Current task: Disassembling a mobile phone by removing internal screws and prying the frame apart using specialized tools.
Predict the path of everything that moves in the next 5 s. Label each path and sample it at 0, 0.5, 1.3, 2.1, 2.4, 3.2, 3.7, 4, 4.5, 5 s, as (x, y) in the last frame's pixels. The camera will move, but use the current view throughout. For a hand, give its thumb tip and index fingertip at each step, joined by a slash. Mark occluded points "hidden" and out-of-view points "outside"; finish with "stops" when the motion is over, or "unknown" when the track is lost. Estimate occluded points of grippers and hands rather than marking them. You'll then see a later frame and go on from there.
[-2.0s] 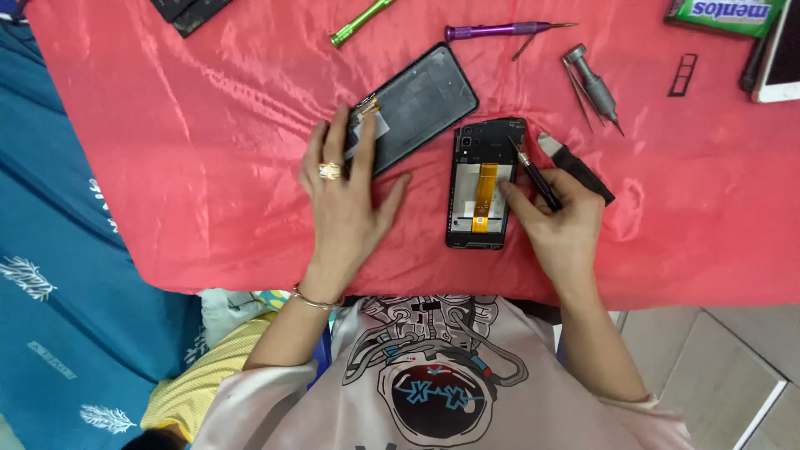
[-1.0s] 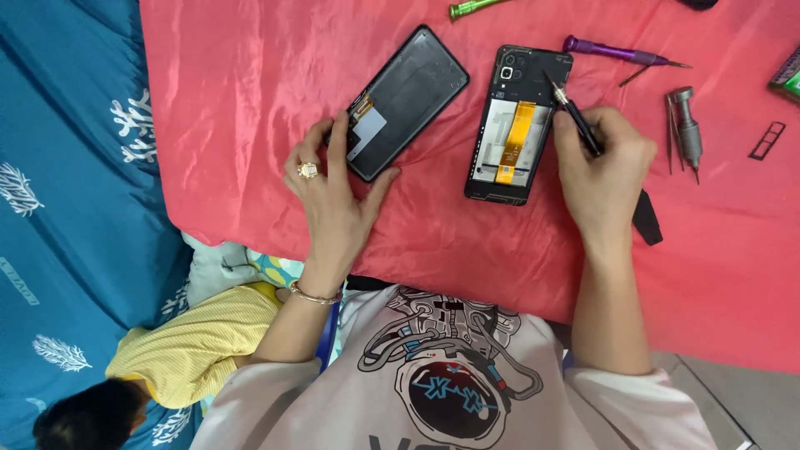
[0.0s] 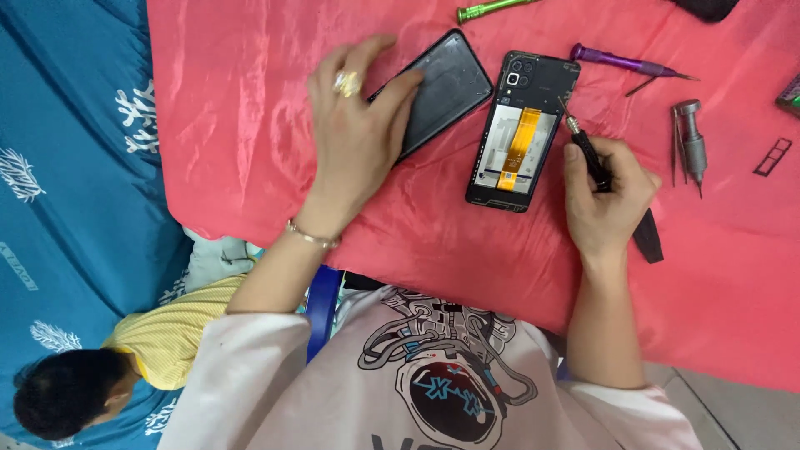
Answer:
black phone back cover: (422, 100) (422, 100) (428, 78) (424, 86) (429, 88) (413, 99) stops
open phone body with orange ribbon cable: (522, 132) (522, 132) (522, 132) (522, 132) (522, 132) (522, 132) (522, 132) (522, 132) (519, 114) (503, 110)
black precision screwdriver: (586, 150) (578, 152) (589, 144) (507, 134) (503, 135) (514, 162) (528, 181) (531, 191) (541, 212) (527, 203)
left hand: (417, 88)/(417, 74) (427, 64)/(421, 52) (417, 99)/(419, 87) (415, 93)/(412, 80) (409, 89)/(411, 76) (443, 123)/(443, 114) (460, 138)/(461, 129) (463, 152)/(468, 143) (472, 183)/(478, 175) (448, 182)/(450, 161)
right hand: (573, 148)/(583, 151) (565, 151)/(573, 152) (575, 147)/(584, 139) (505, 141)/(505, 119) (499, 143)/(500, 119) (511, 170)/(514, 144) (527, 188)/(529, 165) (530, 199)/(528, 176) (531, 221)/(535, 196) (524, 212)/(522, 187)

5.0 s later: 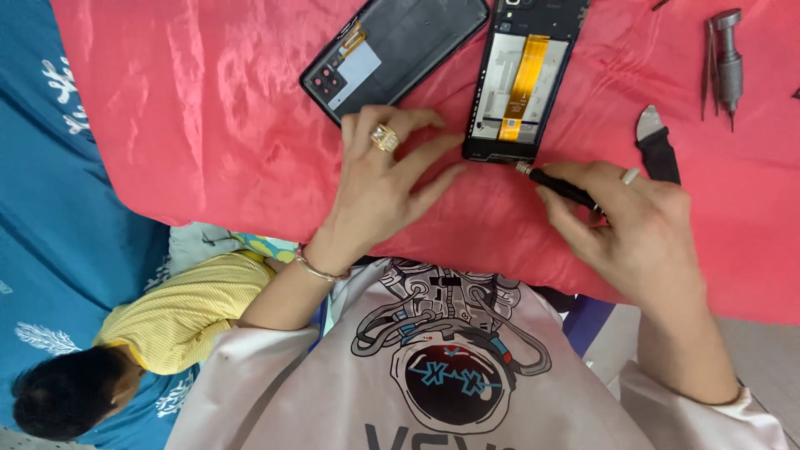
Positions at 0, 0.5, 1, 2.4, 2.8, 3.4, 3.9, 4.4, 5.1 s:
open phone body with orange ribbon cable: (526, 69) (519, 72) (510, 73) (503, 72) stops
black precision screwdriver: (556, 185) (540, 175) (505, 163) (498, 159) (475, 156) (496, 160) (498, 159) (474, 158) (489, 155)
right hand: (552, 195)/(551, 167) (540, 180)/(538, 156) (519, 172)/(516, 147) (504, 177)/(540, 162) (521, 162)/(502, 136) (529, 167)/(542, 167) (511, 171)/(543, 166) (527, 155)/(480, 134) (556, 163)/(492, 120)

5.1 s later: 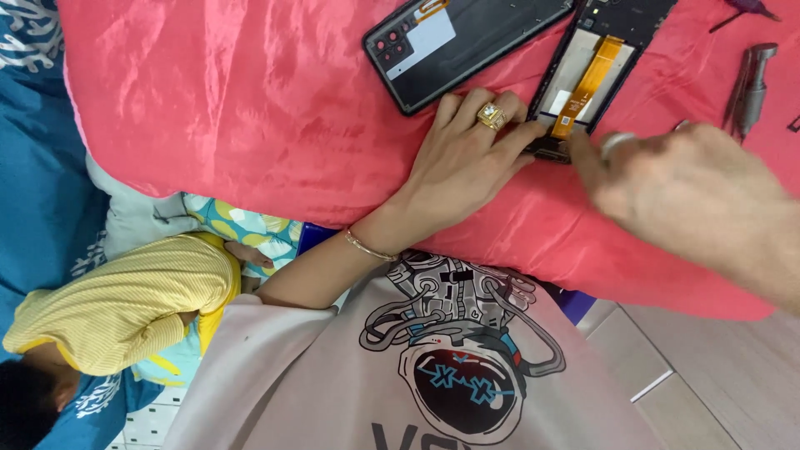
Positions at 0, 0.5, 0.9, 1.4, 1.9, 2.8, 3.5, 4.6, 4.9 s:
open phone body with orange ribbon cable: (598, 66) (607, 70) (612, 71) (620, 71) stops
black precision screwdriver: (566, 149) (569, 151) (572, 153) (587, 157) (657, 51) (692, 141) (704, 197) (700, 203) (695, 205)
left hand: (531, 154)/(542, 121) (538, 158)/(551, 126) (541, 160)/(559, 127) (552, 161)/(566, 129) (559, 163)/(569, 135) (554, 137)/(573, 60) (618, 162)/(641, 150) (612, 179)/(636, 164) (605, 184)/(630, 165)
right hand: (639, 163)/(577, 113) (624, 161)/(603, 155) (612, 170)/(613, 145) (625, 177)/(622, 152) (646, 58)/(659, 19) (662, 151)/(679, 105) (679, 207)/(693, 178) (682, 214)/(688, 185) (681, 215)/(684, 190)

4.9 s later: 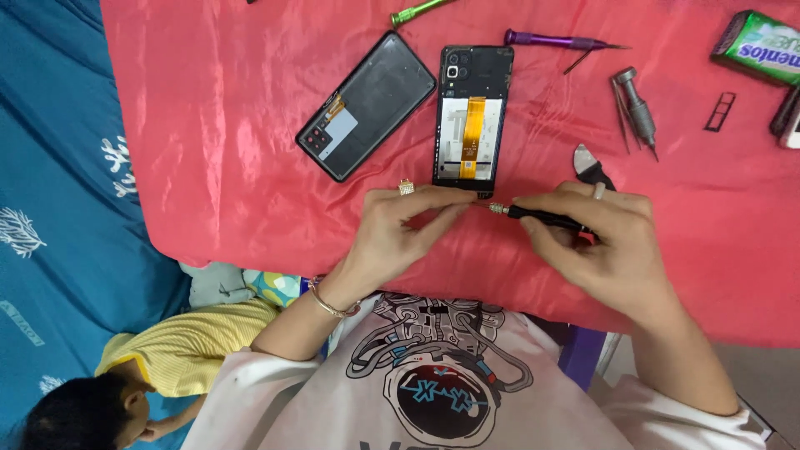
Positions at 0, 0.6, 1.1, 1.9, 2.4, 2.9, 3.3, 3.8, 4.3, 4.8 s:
open phone body with orange ribbon cable: (472, 120) (472, 120) (472, 120) (472, 120) (472, 120) (472, 120) (472, 120) (472, 120) (455, 117) (450, 116)
black precision screwdriver: (538, 216) (535, 217) (537, 220) (532, 226) (529, 231) (526, 237) (519, 236) (507, 222) (464, 194) (456, 192)
left hand: (457, 212)/(468, 194) (459, 216)/(466, 201) (454, 213)/(460, 204) (456, 224)/(464, 209) (452, 228)/(457, 214) (453, 232)/(460, 221) (453, 231)/(456, 220) (433, 219)/(431, 198) (420, 210)/(419, 189) (412, 203)/(412, 186)
right hand: (531, 226)/(522, 206) (529, 227)/(519, 206) (530, 231)/(520, 207) (524, 224)/(515, 216) (522, 236)/(516, 219) (522, 249)/(522, 234) (513, 247)/(514, 230) (499, 232)/(497, 211) (461, 202)/(456, 179) (455, 200)/(447, 178)

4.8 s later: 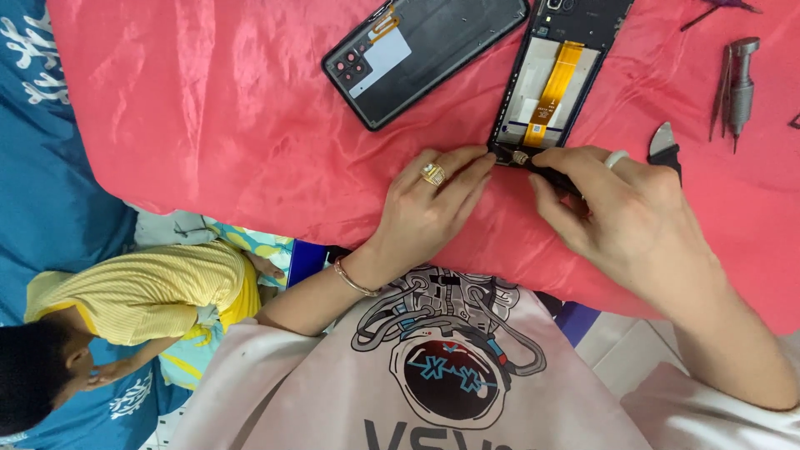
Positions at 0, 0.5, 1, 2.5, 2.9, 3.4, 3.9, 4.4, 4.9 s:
black precision screwdriver: (551, 175) (551, 176) hidden (500, 158) (506, 157) (512, 162) (532, 164) stops
left hand: (482, 177)/(490, 156) (481, 170)/(491, 147) (486, 174)/(489, 153) (474, 177)/(476, 154) stops
right hand: (546, 183)/(545, 156) (544, 183)/(542, 154) (534, 180)/(546, 160) (508, 168)/(548, 173) (509, 165)/(549, 163) (547, 167)/(523, 132) (533, 164)/(560, 152) (535, 167)/(550, 145) (536, 169)/(551, 147)

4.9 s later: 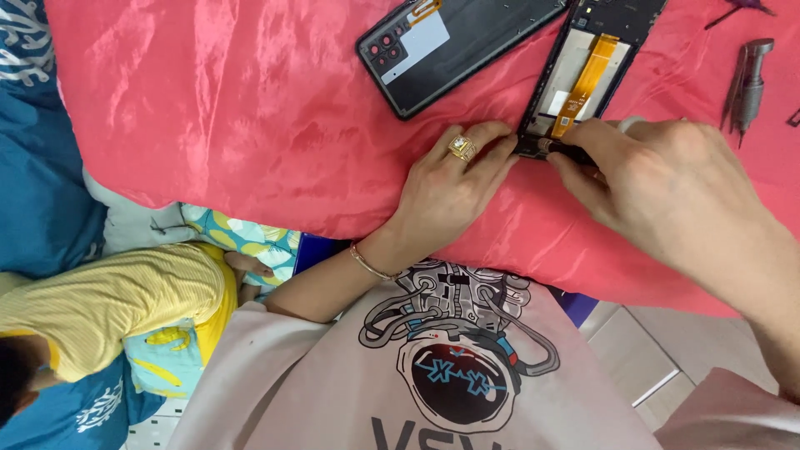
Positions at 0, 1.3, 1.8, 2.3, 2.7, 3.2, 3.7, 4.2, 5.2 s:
open phone body with orange ribbon cable: (592, 65) (591, 63) (593, 61) (597, 61) (597, 62) (597, 62) (600, 63) (600, 64) (608, 79)
black precision screwdriver: (570, 151) (530, 143) (544, 142) (555, 151) (561, 150) (562, 151) (563, 147) (566, 154) (616, 170)
left hand: (510, 157)/(512, 136) (509, 161)/(511, 136) (510, 158)/(512, 138) (515, 157)/(516, 136) (516, 158)/(518, 136) (515, 161)/(519, 138) (518, 158)/(518, 139) (520, 158)/(521, 137) (533, 150)/(535, 133)
right hand: (573, 156)/(588, 135) (549, 156)/(574, 160) (545, 146)/(587, 167) (587, 169)/(554, 134) (573, 170)/(556, 120) (589, 164)/(560, 135) (569, 161)/(573, 132) (588, 168)/(565, 136) (605, 180)/(598, 154)

